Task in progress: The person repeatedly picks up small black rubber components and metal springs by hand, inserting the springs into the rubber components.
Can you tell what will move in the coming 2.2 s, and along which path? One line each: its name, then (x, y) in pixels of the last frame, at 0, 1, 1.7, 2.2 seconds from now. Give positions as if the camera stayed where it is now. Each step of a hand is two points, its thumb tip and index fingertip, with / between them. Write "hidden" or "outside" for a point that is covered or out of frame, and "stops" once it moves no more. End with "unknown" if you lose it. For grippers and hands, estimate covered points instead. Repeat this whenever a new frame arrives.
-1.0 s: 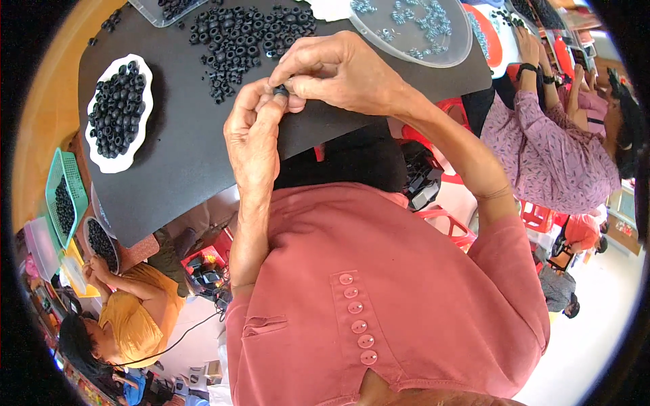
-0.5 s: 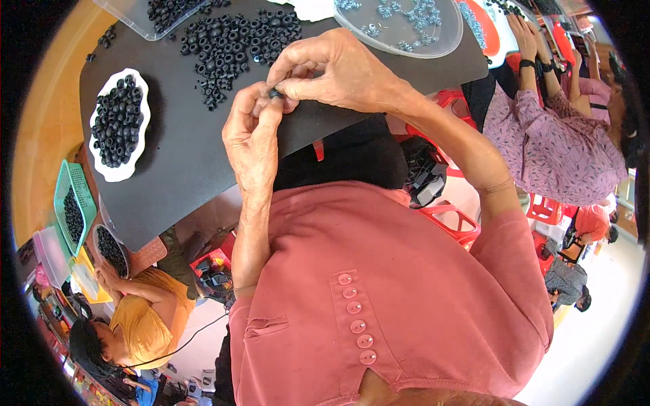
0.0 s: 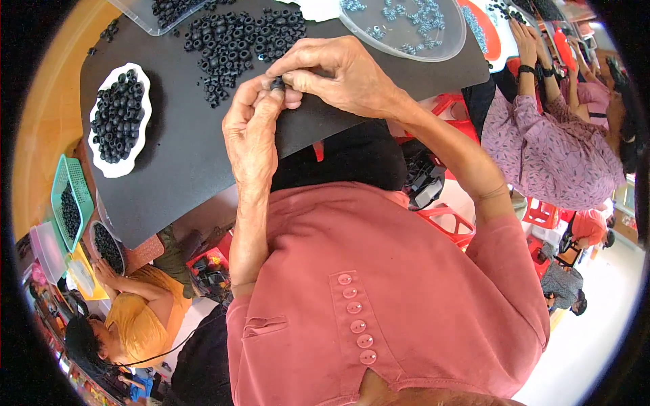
left hand: (273, 90)/(279, 76) (269, 88)/(274, 74) (269, 89)/(280, 77) (250, 82)/(263, 72)
right hand: (291, 79)/(275, 77) (292, 94)/(280, 74) (285, 95)/(277, 72) (280, 89)/(280, 68)

